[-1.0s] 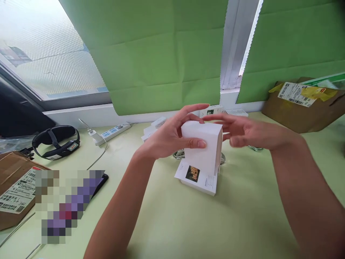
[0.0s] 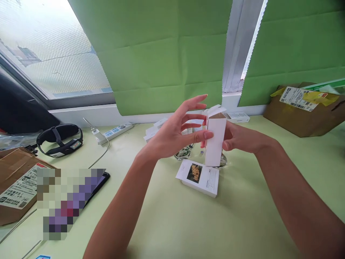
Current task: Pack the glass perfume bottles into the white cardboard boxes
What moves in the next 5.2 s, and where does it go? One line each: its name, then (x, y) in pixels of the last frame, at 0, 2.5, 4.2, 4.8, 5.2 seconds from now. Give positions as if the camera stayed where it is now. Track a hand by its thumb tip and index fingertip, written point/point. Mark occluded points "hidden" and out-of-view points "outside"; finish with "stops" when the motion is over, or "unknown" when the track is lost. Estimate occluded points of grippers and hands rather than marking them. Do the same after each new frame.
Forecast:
plain white cardboard box liner: (216, 138) (191, 146) (189, 152) (192, 151) (192, 151)
left hand: (213, 135)/(210, 100) (183, 155)/(186, 153) (175, 169)/(188, 158) (184, 159)/(185, 156) (186, 158)/(190, 152)
right hand: (219, 148)/(201, 126) (205, 157)/(188, 141) (202, 165)/(201, 161) (206, 156)/(198, 151) (208, 157)/(202, 150)

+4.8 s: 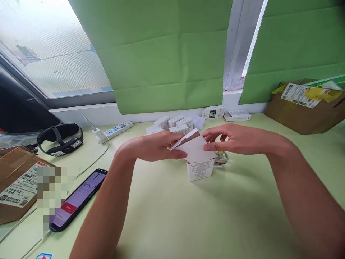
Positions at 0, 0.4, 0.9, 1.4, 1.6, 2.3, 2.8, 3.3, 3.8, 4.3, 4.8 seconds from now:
plain white cardboard box liner: (193, 147) (194, 148) (192, 146) (194, 148) (197, 151) (196, 155) (196, 159) (195, 158) hidden hidden hidden
white perfume box with orange flower picture: (201, 170) (201, 170) (201, 170) (201, 170) (201, 170) (196, 172) (196, 172) (196, 170) (196, 170) (197, 163) (195, 160)
left hand: (186, 156)/(186, 153) (187, 155)/(191, 148) (186, 153)/(190, 144) (188, 156)/(189, 147) (189, 160)/(189, 152) (189, 161)/(194, 152) (189, 168)/(196, 154) (187, 158)/(194, 153) (185, 155)/(189, 152) (190, 153)/(197, 154) (187, 150)/(195, 150)
right hand: (208, 153)/(200, 147) (210, 153)/(203, 146) (210, 150)/(200, 143) (209, 154)/(203, 146) (211, 160)/(202, 149) (199, 161)/(196, 156) (197, 166)/(196, 166) (195, 160)/(196, 160) (195, 150)/(195, 143) (201, 143)/(196, 138) (223, 161)/(218, 151)

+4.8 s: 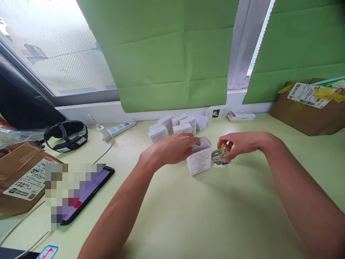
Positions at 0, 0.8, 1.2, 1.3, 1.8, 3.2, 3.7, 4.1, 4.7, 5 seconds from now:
white perfume box with orange flower picture: (199, 158) (202, 164) (208, 168) (206, 168) (206, 171) (199, 166) (198, 166) (198, 164) (197, 161) (198, 160)
glass perfume bottle with gold top: (222, 155) (213, 141) (205, 145) (206, 146) (204, 148) (199, 147) (200, 148) (199, 153) stops
left hand: (191, 148)/(199, 149) (200, 160)/(196, 156) (197, 161)/(200, 154) (196, 162)/(199, 155) (199, 162)/(199, 157) (200, 160)/(193, 154) (200, 160)/(192, 157) (195, 159)/(190, 159) (192, 156)/(197, 149) (189, 153)/(199, 144)
right hand: (227, 160)/(222, 150) (225, 147)/(216, 138) (215, 152)/(208, 146) (214, 152)/(207, 146) (212, 153)/(207, 148) (205, 153)/(201, 152) (203, 158)/(203, 158) (199, 148)/(196, 151) (205, 142)/(200, 144) (209, 148)/(199, 144)

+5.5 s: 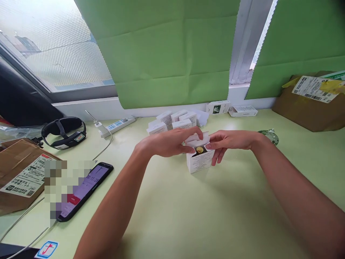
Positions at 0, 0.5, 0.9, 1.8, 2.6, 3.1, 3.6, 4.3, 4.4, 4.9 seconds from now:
white perfume box with orange flower picture: (199, 158) (206, 151) (208, 152) (209, 151) (208, 153) stops
glass perfume bottle with gold top: (199, 151) (206, 146) (207, 145) hidden hidden hidden hidden hidden hidden hidden
left hand: (193, 150)/(200, 141) (201, 141)/(208, 136) (204, 144)/(206, 142) unknown
right hand: (209, 151)/(199, 152) (215, 149)/(204, 141) (217, 141)/(206, 139) (214, 138)/(204, 138) (215, 146)/(204, 143) (216, 145)/(205, 143) (215, 147)/(204, 144) (213, 147)/(203, 143) stops

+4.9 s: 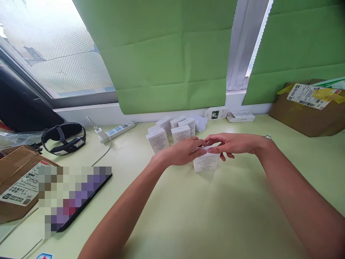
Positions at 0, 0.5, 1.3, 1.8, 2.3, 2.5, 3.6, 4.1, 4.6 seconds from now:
white perfume box with orange flower picture: (206, 160) (207, 161) (207, 161) (208, 161) (194, 151) (175, 140) (156, 156) stops
left hand: (208, 150)/(209, 148) (208, 150)/(209, 149) (209, 150)/(208, 152) (215, 159)/(213, 148) (197, 142)/(199, 133) (175, 130)/(176, 121) (157, 152)/(162, 140) (168, 136)/(171, 129) (171, 135)/(174, 130)
right hand: (211, 152)/(201, 148) (212, 151)/(203, 146) (211, 152)/(203, 147) (220, 138)/(213, 131) (246, 111)/(242, 107) (248, 109)/(244, 107) (275, 107)/(277, 103) (238, 113)/(241, 110) (228, 106)/(228, 103)

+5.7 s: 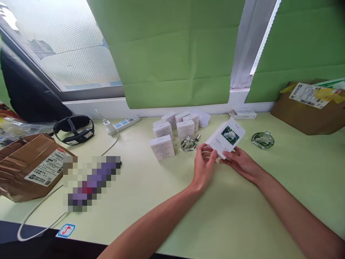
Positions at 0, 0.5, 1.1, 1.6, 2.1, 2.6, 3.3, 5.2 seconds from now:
white perfume box with white flower picture: (225, 138) (227, 137) (228, 139) (227, 140) (227, 140) (227, 140) (227, 141) (223, 147)
left hand: (216, 151)/(209, 145) (217, 152)/(210, 141) (217, 152)/(211, 143) (218, 153)/(212, 142) (220, 155)/(212, 144) (219, 155)/(212, 144) (215, 158)/(211, 148) (222, 171)/(224, 168)

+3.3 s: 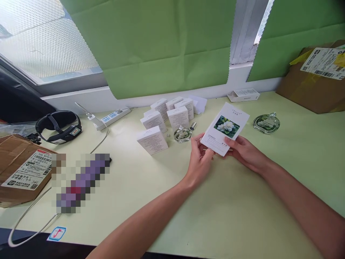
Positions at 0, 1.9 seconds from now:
white perfume box with white flower picture: (225, 129) (221, 139)
left hand: (211, 149)/(206, 138) (219, 162)/(222, 159)

